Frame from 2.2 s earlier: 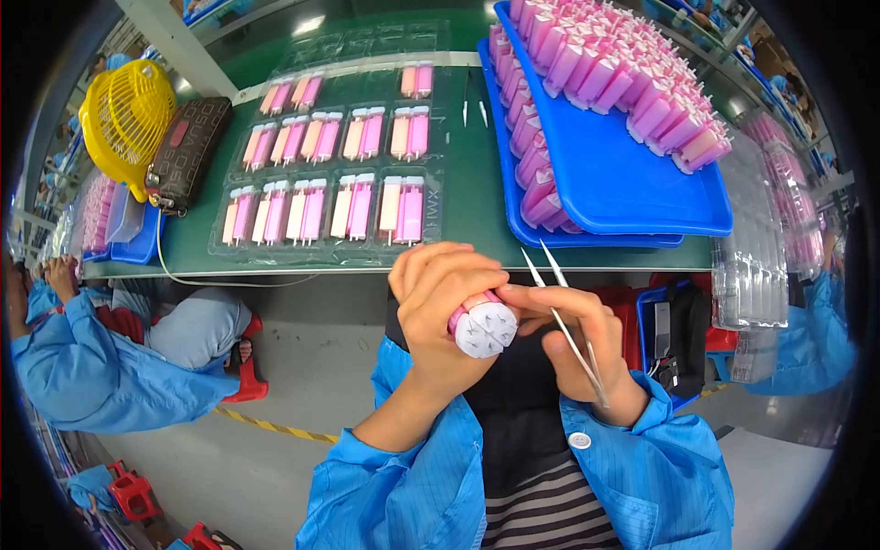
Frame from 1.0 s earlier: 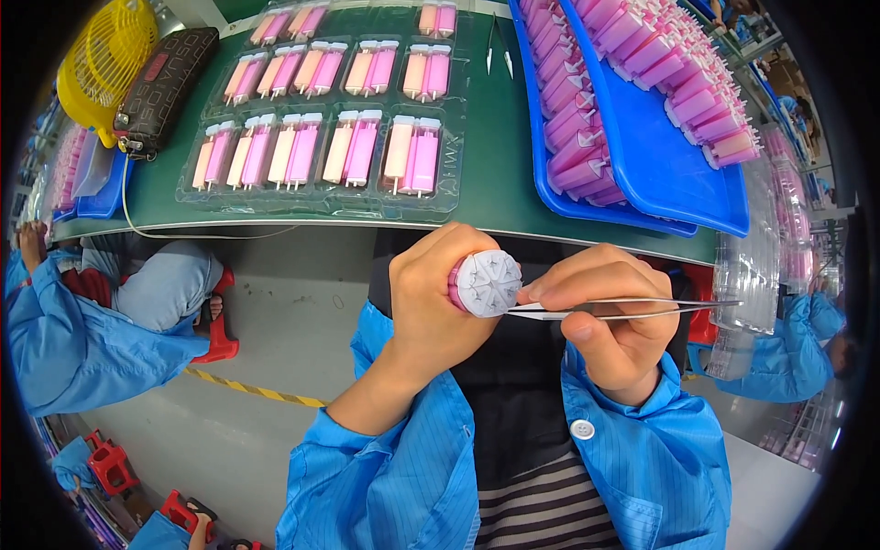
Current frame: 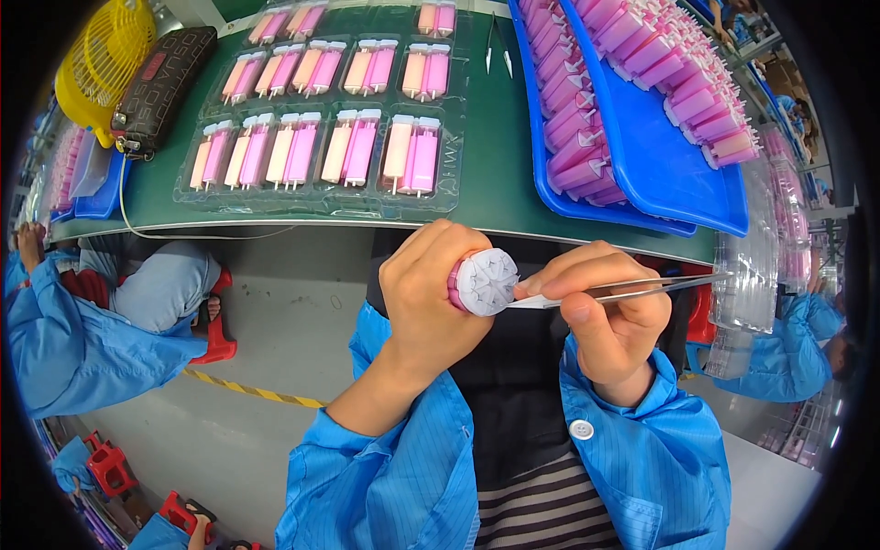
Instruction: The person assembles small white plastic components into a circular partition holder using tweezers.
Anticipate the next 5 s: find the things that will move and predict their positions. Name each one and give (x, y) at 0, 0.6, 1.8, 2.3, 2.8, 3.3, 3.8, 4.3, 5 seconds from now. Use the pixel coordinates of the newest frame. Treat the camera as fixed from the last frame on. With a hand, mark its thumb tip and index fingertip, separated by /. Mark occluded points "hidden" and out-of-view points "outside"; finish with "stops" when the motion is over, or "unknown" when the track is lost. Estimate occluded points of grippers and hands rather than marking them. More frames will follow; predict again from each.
metal tweezers with white tips: (616, 290) (618, 284) (621, 269) (621, 270) (624, 274) (625, 277) (616, 298) (614, 307) (646, 293)
left hand: (502, 256)/(487, 256) (509, 265)/(496, 260) (510, 270)/(493, 263) (504, 279)/(494, 264) (505, 279)/(493, 264) (507, 270)/(494, 263) (508, 278)/(497, 266) (510, 277)/(498, 265) (521, 294)/(508, 272)
right hand: (543, 300)/(547, 285) (558, 293)/(555, 276) (563, 285)/(556, 275) (553, 291)/(552, 280) (549, 289)/(550, 279) (551, 291)/(553, 280) (534, 307)/(539, 289) (536, 312)/(545, 293) (583, 313)/(576, 279)

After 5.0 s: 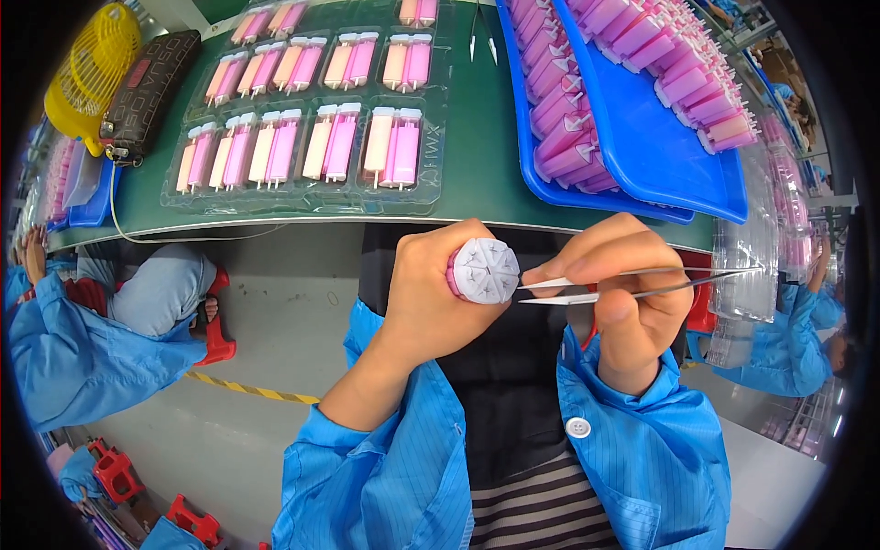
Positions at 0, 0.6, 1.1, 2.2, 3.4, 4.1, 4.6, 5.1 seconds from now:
pink cylindrical assembly with white segmented cap: (484, 271) (491, 285) (495, 291) (500, 302) (489, 295) (492, 291) (484, 275) (487, 278)
metal tweezers with white tips: (638, 283) (612, 287) (615, 290) (614, 288) (605, 315) (610, 307) (608, 275) (608, 279)
left hand: (510, 286)/(495, 264) (516, 316)/(512, 284) (521, 320)/(510, 290) (515, 331)/(511, 302) (524, 315)/(511, 292) (518, 303)/(502, 285) (502, 265)/(485, 256) (502, 266)/(485, 255)
right hand: (570, 306)/(562, 269) (527, 314)/(531, 286) (530, 315)/(533, 289) (539, 322)/(534, 290) (510, 311)/(513, 292) (513, 324)/(521, 296) (536, 282)/(534, 259) (525, 287)/(529, 270)

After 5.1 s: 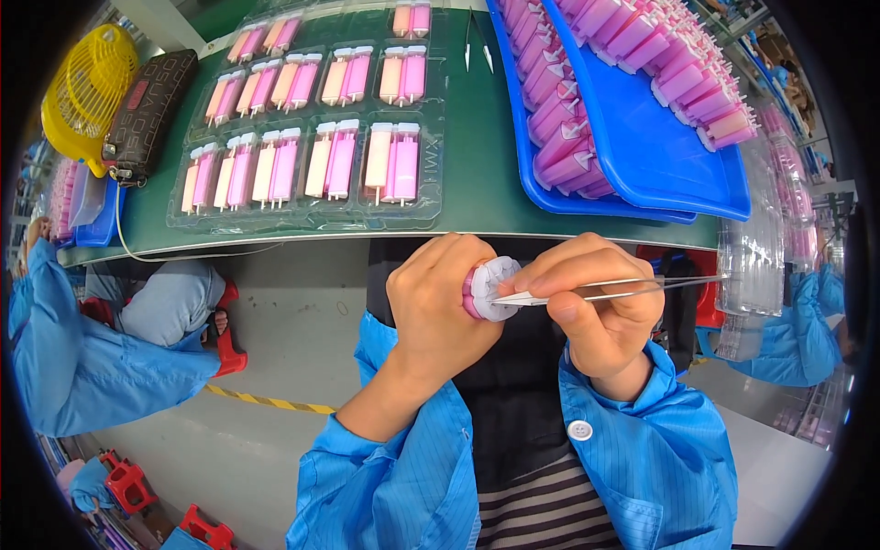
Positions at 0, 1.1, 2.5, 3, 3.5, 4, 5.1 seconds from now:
metal tweezers with white tips: (610, 289) (614, 287) (600, 303) (605, 274) (606, 273) (604, 290) (591, 308)
left hand: (508, 275)/(489, 266) (510, 289)/(495, 276) (494, 268)/(480, 259) (500, 253)/(475, 248) (518, 253)/(473, 250) (497, 253)/(470, 251) (494, 256)/(474, 250)
right hand: (529, 299)/(532, 283) (532, 315)/(533, 283) (503, 307)/(506, 286) (528, 279)/(527, 259) (528, 276)/(528, 261) (513, 282)/(520, 266) (500, 286)/(508, 269)

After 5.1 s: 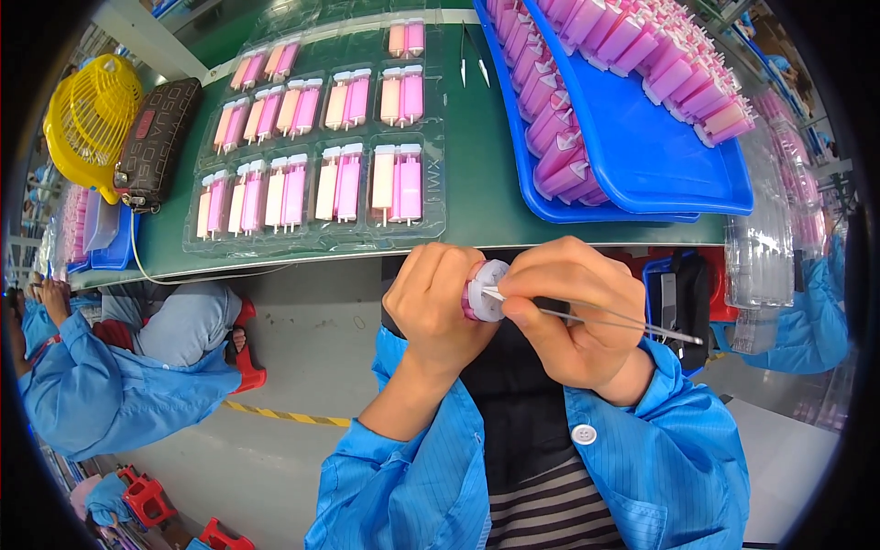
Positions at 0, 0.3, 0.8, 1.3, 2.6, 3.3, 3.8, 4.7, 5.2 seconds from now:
pink cylindrical assembly with white segmented cap: (485, 291) (485, 297) (489, 302) (491, 303) (492, 301) (467, 298) (471, 301) stops
metal tweezers with white tips: (591, 315) (611, 282) (607, 292) (611, 285) (611, 283) (610, 295) (599, 279) (599, 279) (599, 287)
left hand: (501, 268)/(479, 264) (506, 276)/(486, 267) (509, 282)/(490, 270) (509, 282)/(493, 269) (510, 280)/(493, 271) (480, 243)/(457, 245) stops
right hand: (504, 298)/(509, 282) (545, 288)/(541, 266) (526, 303)/(529, 275) (537, 288)/(539, 266) (520, 286)/(530, 269) (536, 294)/(537, 269) (531, 282)/(528, 258) (550, 282)/(532, 265) (539, 286)/(529, 270)

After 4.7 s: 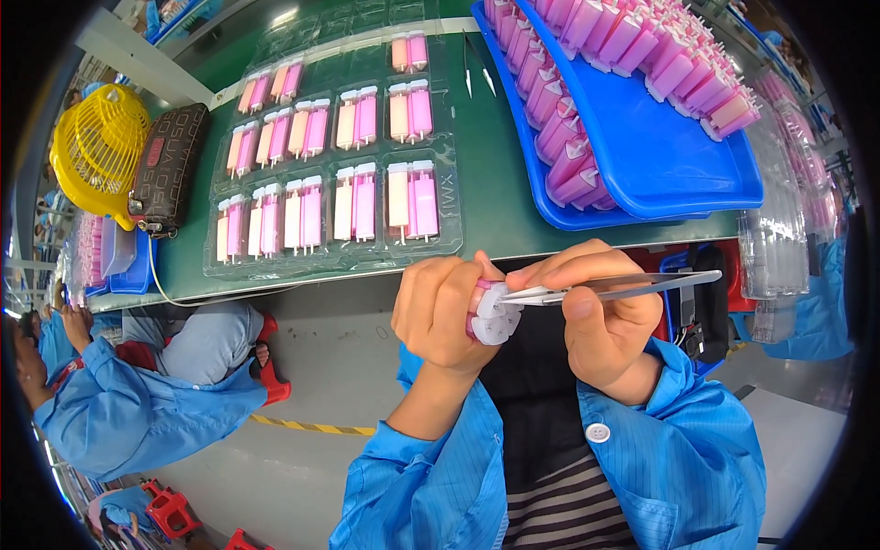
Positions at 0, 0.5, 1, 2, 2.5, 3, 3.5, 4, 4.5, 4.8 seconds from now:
metal tweezers with white tips: (613, 287) (613, 295) (615, 297) (608, 322) (597, 350) (622, 286) (620, 296) stops
left hand: (496, 255)/(475, 262) (496, 258)/(475, 264) (498, 260)/(477, 267) (498, 259)/(482, 267) (494, 259)/(478, 266) (499, 262)/(483, 266) (505, 273)/(491, 269) stops
right hand: (565, 293)/(548, 276) (556, 297)/(545, 282) (559, 299)/(550, 283) (528, 328)/(532, 295) (509, 342)/(528, 306) (544, 298)/(542, 272) (544, 302)/(547, 273) (543, 300)/(546, 278) (549, 299)/(550, 283) (545, 293)/(546, 277)

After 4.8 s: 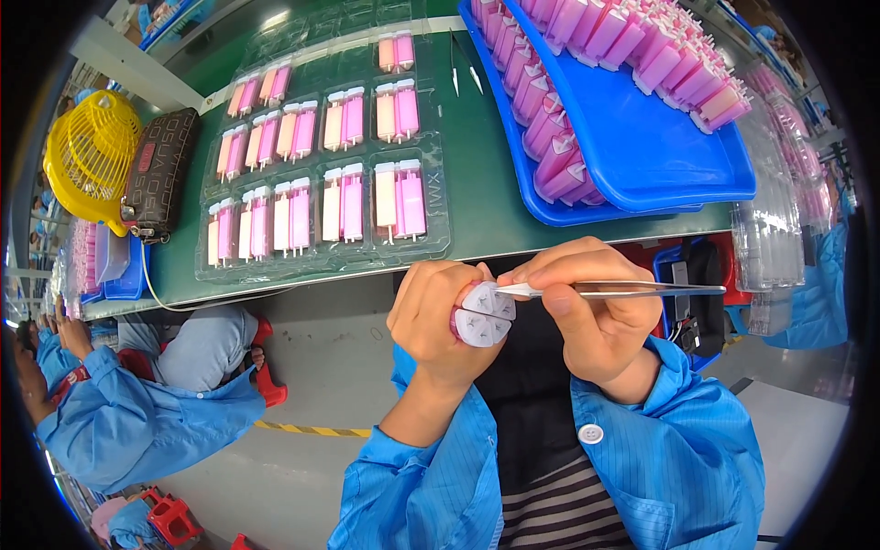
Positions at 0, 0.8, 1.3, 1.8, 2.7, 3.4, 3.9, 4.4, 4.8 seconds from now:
pink cylindrical assembly with white segmented cap: (483, 313) (480, 313) (477, 313) (480, 309) (487, 310) (463, 318) (468, 320) (471, 320) (463, 312)
metal tweezers with white tips: (612, 289) (608, 299) (600, 314) (617, 252) (617, 250) (604, 276) (605, 274) (611, 288) (602, 314)
left hand: (492, 266)/(479, 271) (494, 266)/(477, 270) (488, 271)/(475, 276) (495, 287)/(483, 281) (501, 281)/(487, 284) (459, 251)/(449, 261) (458, 254)/(451, 263) stops
right hand: (532, 290)/(533, 274) (529, 301)/(532, 278) (504, 307)/(516, 290) (551, 274)/(543, 264) (539, 275)/(538, 269) (553, 292)/(536, 269) (554, 279)/(539, 269) (534, 293)/(536, 284) (514, 305)/(516, 286)

